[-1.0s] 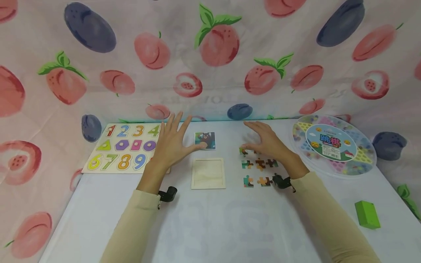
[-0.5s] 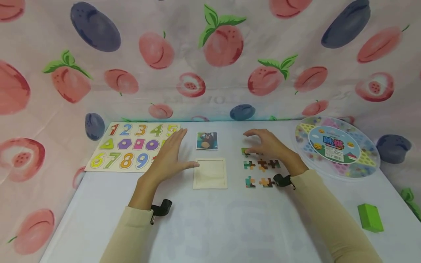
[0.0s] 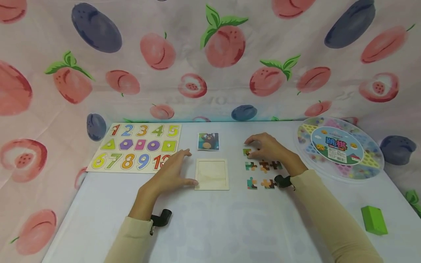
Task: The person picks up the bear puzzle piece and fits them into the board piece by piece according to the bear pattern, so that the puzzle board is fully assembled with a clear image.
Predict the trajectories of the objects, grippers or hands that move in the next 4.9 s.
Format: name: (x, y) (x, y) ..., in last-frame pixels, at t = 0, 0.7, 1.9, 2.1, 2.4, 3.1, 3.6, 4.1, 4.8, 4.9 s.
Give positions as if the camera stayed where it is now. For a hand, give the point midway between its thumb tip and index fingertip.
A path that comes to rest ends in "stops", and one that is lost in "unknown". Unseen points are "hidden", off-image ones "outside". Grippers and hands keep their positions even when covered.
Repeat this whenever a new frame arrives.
green corner jigsaw piece: (247, 152) (247, 152) (223, 156) (218, 158) (214, 159) (208, 163) (202, 164) stops
left hand: (197, 168) (198, 181) (199, 179) stops
right hand: (247, 150) (247, 154) (225, 157) (221, 158) (217, 160) (211, 165) (204, 165) (204, 166) (205, 164) (207, 163)

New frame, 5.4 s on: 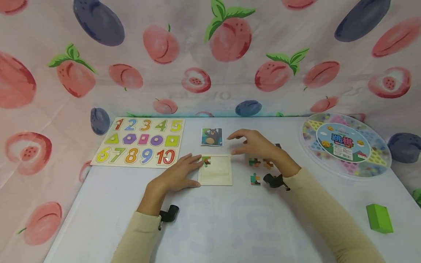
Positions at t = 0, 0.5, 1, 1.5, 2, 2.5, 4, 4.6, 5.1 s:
bear face jigsaw piece: (266, 148) (266, 148) (266, 148) (266, 148) (266, 148) (268, 145) (250, 146) (229, 152) (216, 156)
right hand: (231, 145) (255, 140) (266, 141) (268, 146) (267, 148) (268, 147) (251, 148) (230, 153) (216, 157)

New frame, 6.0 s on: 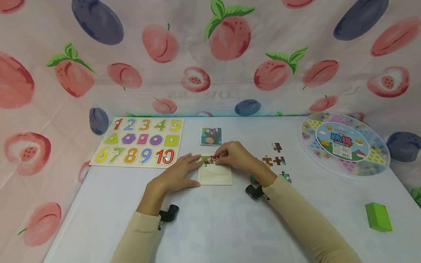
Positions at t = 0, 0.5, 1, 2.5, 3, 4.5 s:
right hand: (216, 160) (215, 161) (216, 160) (222, 154) (248, 142) (276, 146)

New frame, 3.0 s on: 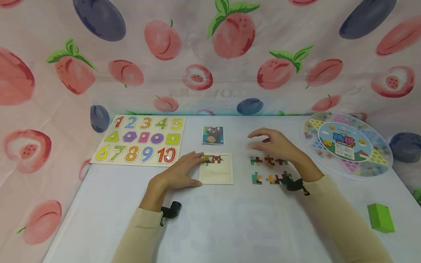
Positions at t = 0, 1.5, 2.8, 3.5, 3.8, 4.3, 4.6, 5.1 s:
dark brown corner jigsaw piece: hidden (280, 145) (281, 141) (264, 144) (254, 148) (237, 153) (231, 156) (225, 158)
right hand: (250, 141) (278, 146) (277, 143) (264, 145) (254, 148) (237, 154) (230, 157) (224, 159)

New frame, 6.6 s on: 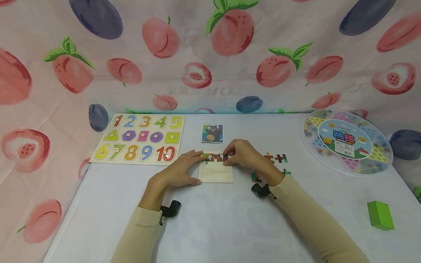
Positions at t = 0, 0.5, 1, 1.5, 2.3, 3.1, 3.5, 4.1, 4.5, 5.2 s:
teal green edge jigsaw piece: (254, 159) (254, 159) (254, 159) (254, 159) (254, 159) (254, 158) (254, 158) (252, 156) (245, 157) (223, 162)
right hand: (225, 159) (225, 159) (224, 158) (243, 150) (256, 158) (255, 159) (256, 160) (253, 158) (245, 158) (226, 162)

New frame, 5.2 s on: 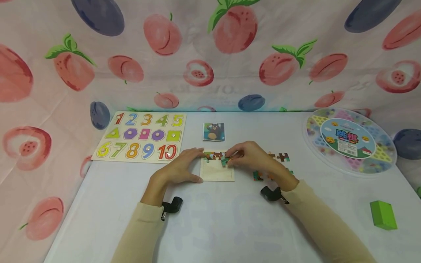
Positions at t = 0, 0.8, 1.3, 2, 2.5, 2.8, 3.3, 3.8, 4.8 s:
teal green edge jigsaw piece: (225, 161) (209, 163) stops
right hand: (228, 161) (211, 163) (210, 164) (209, 165) (210, 165) (210, 165) (221, 158) (255, 146) (269, 157)

